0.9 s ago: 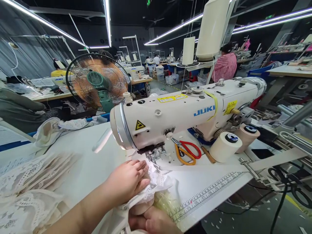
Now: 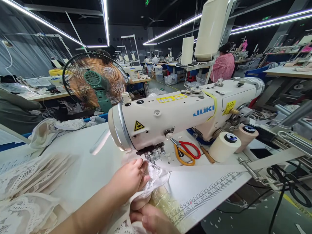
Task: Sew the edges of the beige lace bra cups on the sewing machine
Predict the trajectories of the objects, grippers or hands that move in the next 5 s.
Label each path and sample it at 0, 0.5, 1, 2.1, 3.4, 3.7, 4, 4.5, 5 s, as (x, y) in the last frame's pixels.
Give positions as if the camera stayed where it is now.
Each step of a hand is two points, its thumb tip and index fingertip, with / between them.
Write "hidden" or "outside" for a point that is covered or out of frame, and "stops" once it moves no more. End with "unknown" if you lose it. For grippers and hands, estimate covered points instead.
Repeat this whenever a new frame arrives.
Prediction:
beige lace bra piece: (134, 201) (128, 208) (128, 205) (127, 199) (128, 196) (134, 197) (137, 194) stops
left hand: (145, 175)/(144, 169) (137, 182)/(143, 162) (139, 196)/(146, 200) (142, 174)/(150, 171) (135, 166)/(132, 172) (129, 175)/(139, 167) (129, 181)/(142, 166) (134, 171)/(144, 161) unknown
right hand: (141, 228)/(118, 215) (153, 204)/(131, 221) (159, 180)/(162, 185) (159, 183)/(153, 178) (139, 229)/(137, 208) (153, 195)/(147, 190) (155, 197)/(151, 180) (154, 191)/(151, 177) (155, 195)/(152, 178)

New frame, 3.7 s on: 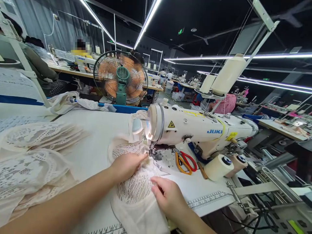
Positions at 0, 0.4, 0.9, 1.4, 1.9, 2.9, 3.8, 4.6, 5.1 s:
beige lace bra piece: (136, 184) (137, 183) (137, 180) (137, 181) (137, 180) (139, 176) (140, 166) (144, 171) (146, 166)
left hand: (135, 163)/(144, 160) (132, 169)/(145, 161) (138, 163)/(147, 157) unknown
right hand: (154, 187)/(148, 182) (154, 189)/(151, 175) (155, 184)/(152, 172) (155, 188)/(152, 174) (155, 184)/(153, 180) (156, 179)/(154, 177) (156, 177)/(152, 166) (156, 176)/(153, 169) (162, 183)/(158, 180)

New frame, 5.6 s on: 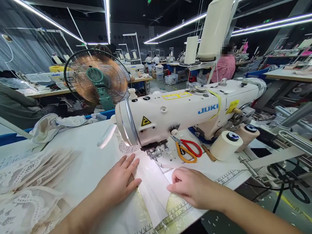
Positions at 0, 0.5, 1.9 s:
beige lace bra piece: (144, 168) (135, 157) (126, 142)
left hand: (136, 177)/(137, 161) (163, 209)/(164, 190) (143, 176)/(151, 175)
right hand: (179, 192)/(175, 196) (174, 203)/(168, 202) (162, 182)/(156, 174)

